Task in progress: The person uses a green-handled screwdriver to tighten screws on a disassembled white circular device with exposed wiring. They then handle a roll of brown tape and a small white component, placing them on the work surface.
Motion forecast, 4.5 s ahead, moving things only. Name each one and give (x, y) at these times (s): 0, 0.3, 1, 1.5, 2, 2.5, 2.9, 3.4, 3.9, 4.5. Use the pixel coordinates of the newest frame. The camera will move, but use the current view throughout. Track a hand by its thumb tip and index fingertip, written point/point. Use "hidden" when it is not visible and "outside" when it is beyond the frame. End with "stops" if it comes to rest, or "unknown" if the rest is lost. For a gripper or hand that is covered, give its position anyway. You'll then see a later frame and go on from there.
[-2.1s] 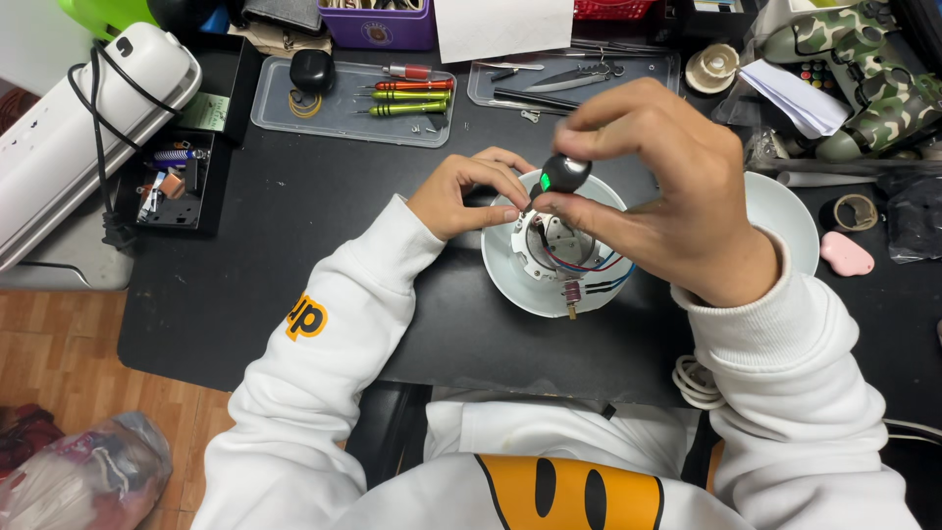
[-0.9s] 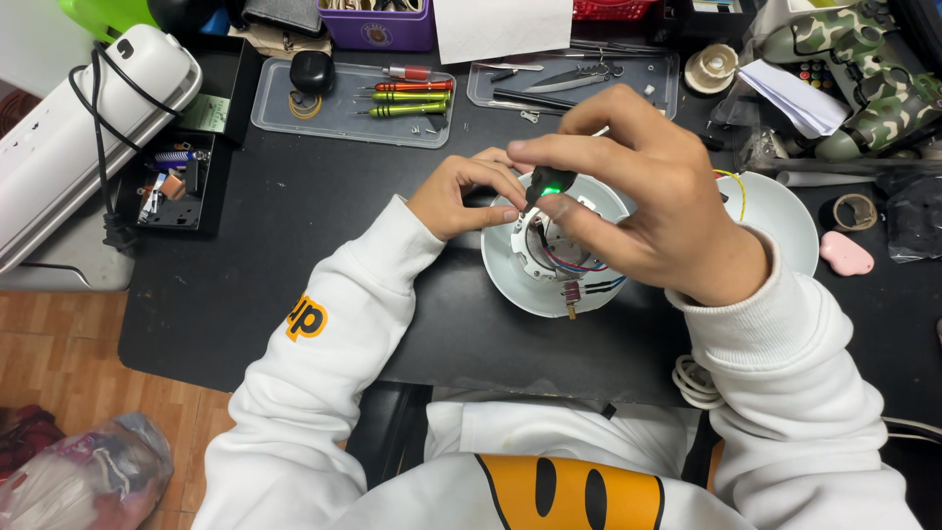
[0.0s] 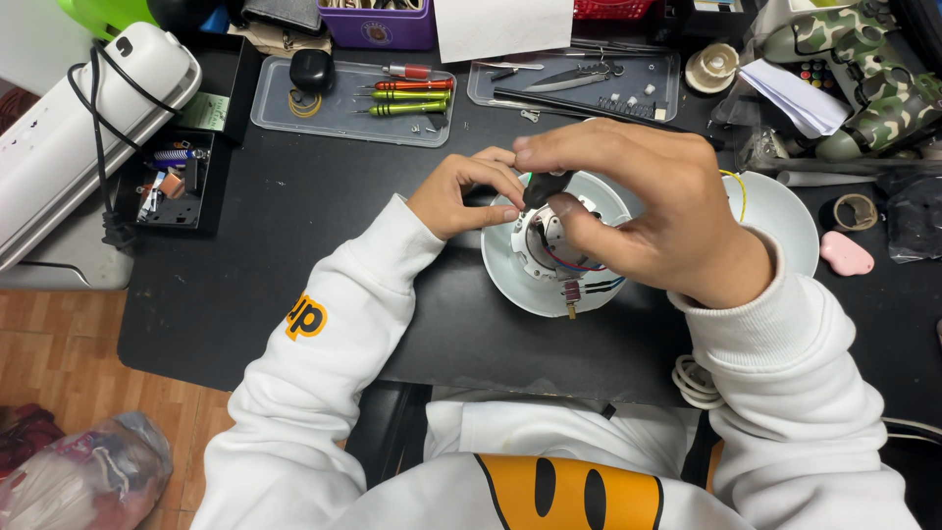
right hand: (565, 189)/(533, 162) (535, 190)/(535, 153) (527, 196)/(526, 155) (540, 181)/(531, 144) (535, 192)/(527, 148) (548, 180)/(529, 132) (561, 179)/(523, 136) (530, 192)/(524, 149) (533, 198)/(527, 161) (542, 192)/(536, 157)

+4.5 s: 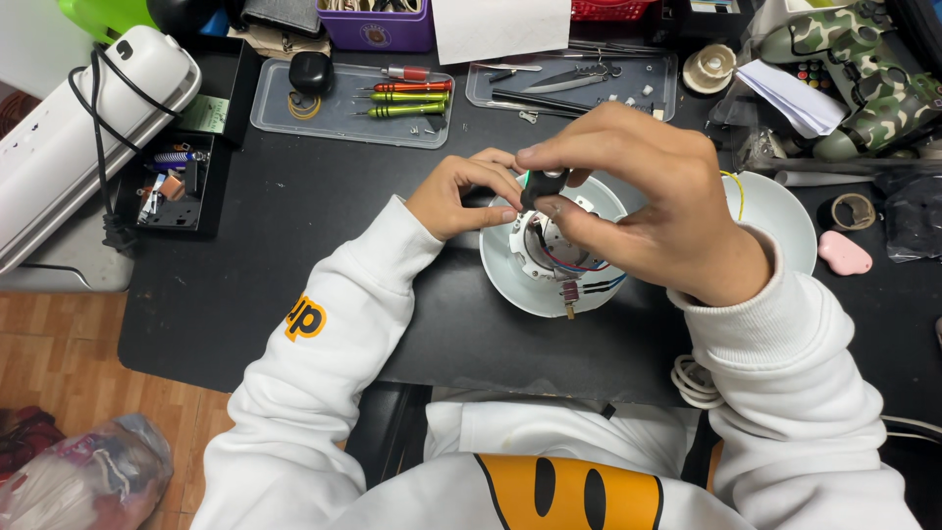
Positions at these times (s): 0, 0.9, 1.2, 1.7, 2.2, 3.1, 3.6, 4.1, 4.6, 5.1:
right hand: (539, 192)/(532, 158) (532, 194)/(523, 158) (558, 180)/(521, 144) (536, 189)/(517, 143) (533, 192)/(523, 144) (527, 198)/(520, 152) (548, 189)/(517, 141) (534, 184)/(523, 142) (587, 204)/(511, 184) (544, 206)/(520, 186)

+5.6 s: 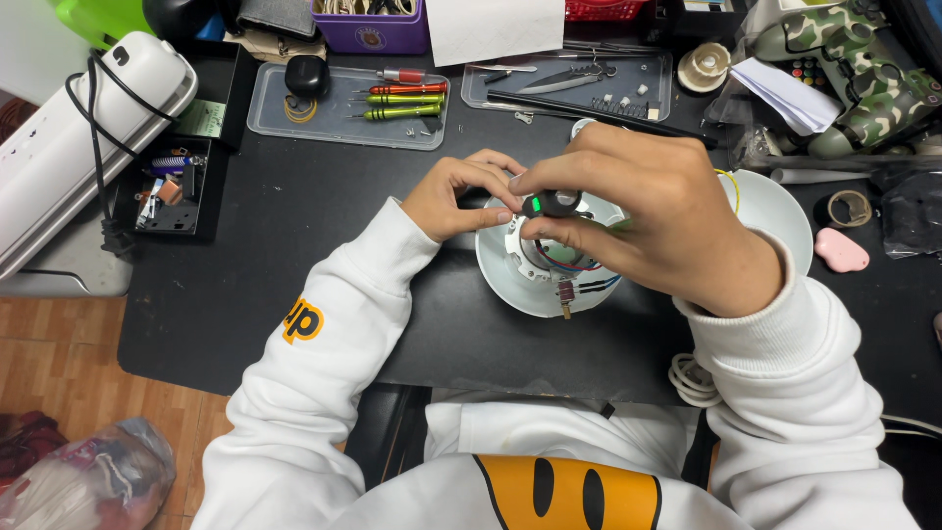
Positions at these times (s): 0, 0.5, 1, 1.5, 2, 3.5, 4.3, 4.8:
black and green screwdriver: (548, 203) (539, 198) (550, 193) (547, 188) (541, 198) (535, 204) (547, 177) (539, 180)
right hand: (523, 225)/(522, 187) (536, 203)/(500, 165) (517, 223)/(537, 173) (521, 212)/(516, 158) (546, 210)/(516, 173) (508, 238)/(538, 189) (513, 193)/(519, 147) (543, 188)/(520, 143)

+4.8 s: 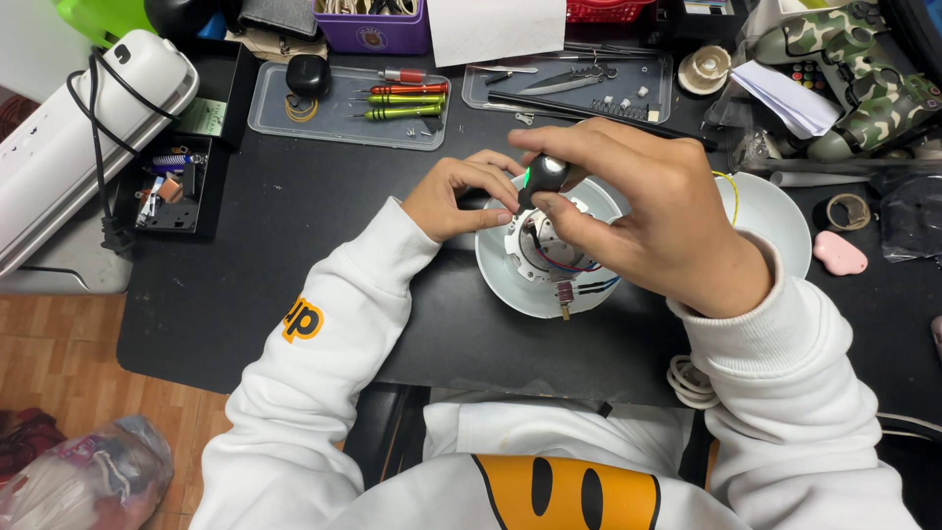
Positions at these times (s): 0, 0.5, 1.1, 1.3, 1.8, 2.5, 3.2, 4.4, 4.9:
black and green screwdriver: (540, 180) (539, 199) (560, 188) (551, 203) (570, 182) (711, 124) (740, 123) (748, 125) (777, 121)
left hand: (512, 220)/(515, 213) (513, 219)/(515, 214) (515, 220)/(515, 212) (514, 219)/(516, 213) (504, 205)/(507, 199) (343, 130)/(324, 141) (331, 130)/(321, 138) (329, 132)/(320, 140) (362, 112)/(364, 123)
right hand: (545, 187)/(522, 143) (514, 213)/(532, 182) (521, 206)/(587, 174) (513, 224)/(578, 188) (539, 201)/(597, 157) (680, 129)/(782, 75) (715, 125)/(827, 62) (729, 125)/(819, 63) (757, 123)/(839, 54)

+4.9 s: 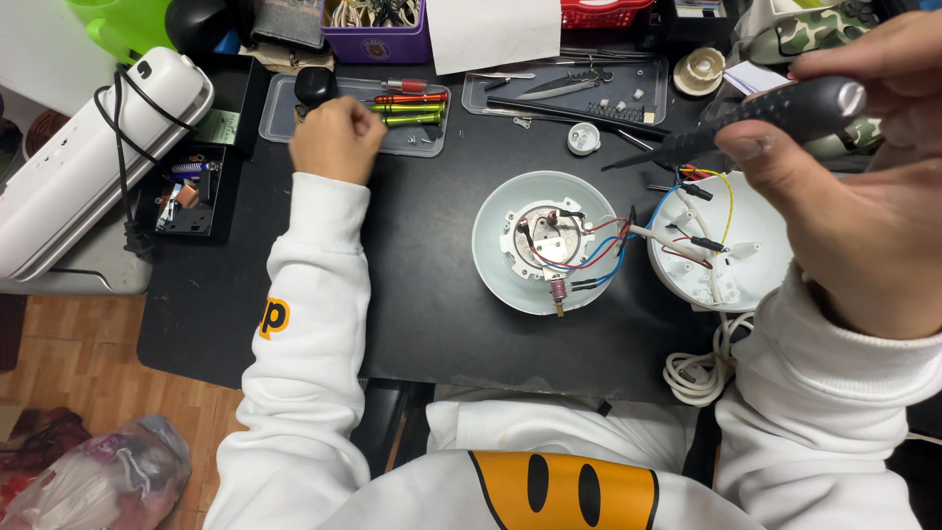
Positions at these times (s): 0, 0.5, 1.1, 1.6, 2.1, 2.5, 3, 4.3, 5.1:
black and green screwdriver: (751, 122) (783, 124) (762, 127) (756, 130) (749, 132) (738, 133) (693, 146) (625, 153) (608, 154)
left hand: (367, 123)/(369, 133) (564, 187)/(559, 193) (573, 193)/(557, 198) (565, 196)/(559, 204) (569, 195)/(556, 199) (574, 196)/(555, 197) (573, 202)/(567, 200) (576, 197)/(572, 203) (566, 198)/(580, 183)
right hand: (731, 124)/(807, 57) (765, 125)/(850, 63) (740, 129)/(819, 67) (732, 134)/(812, 72) (722, 133)/(800, 72) (709, 137)/(802, 73) (655, 156)/(730, 91) (625, 161)/(633, 125) (651, 150)/(590, 101)

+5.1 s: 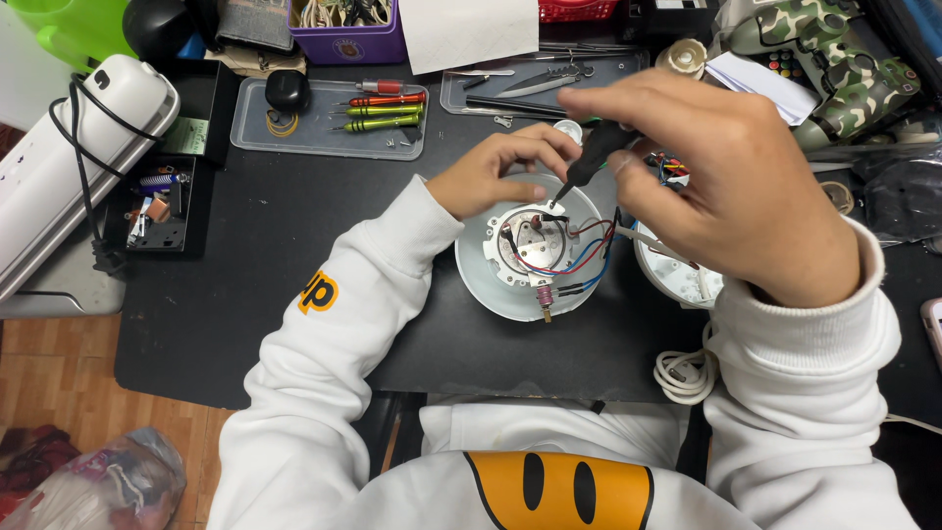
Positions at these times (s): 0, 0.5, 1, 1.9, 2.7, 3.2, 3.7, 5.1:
black and green screwdriver: (592, 156) (578, 145) (575, 154) (571, 159) (583, 163) stops
left hand: (552, 198)/(566, 181) (512, 193)/(557, 183) stops
right hand: (636, 151)/(572, 101) (594, 142)/(550, 86) (553, 165)/(540, 114) (554, 171)/(531, 116) (554, 171)/(542, 126) (588, 170)/(548, 125) (603, 178)/(543, 113) (594, 172)/(543, 125)

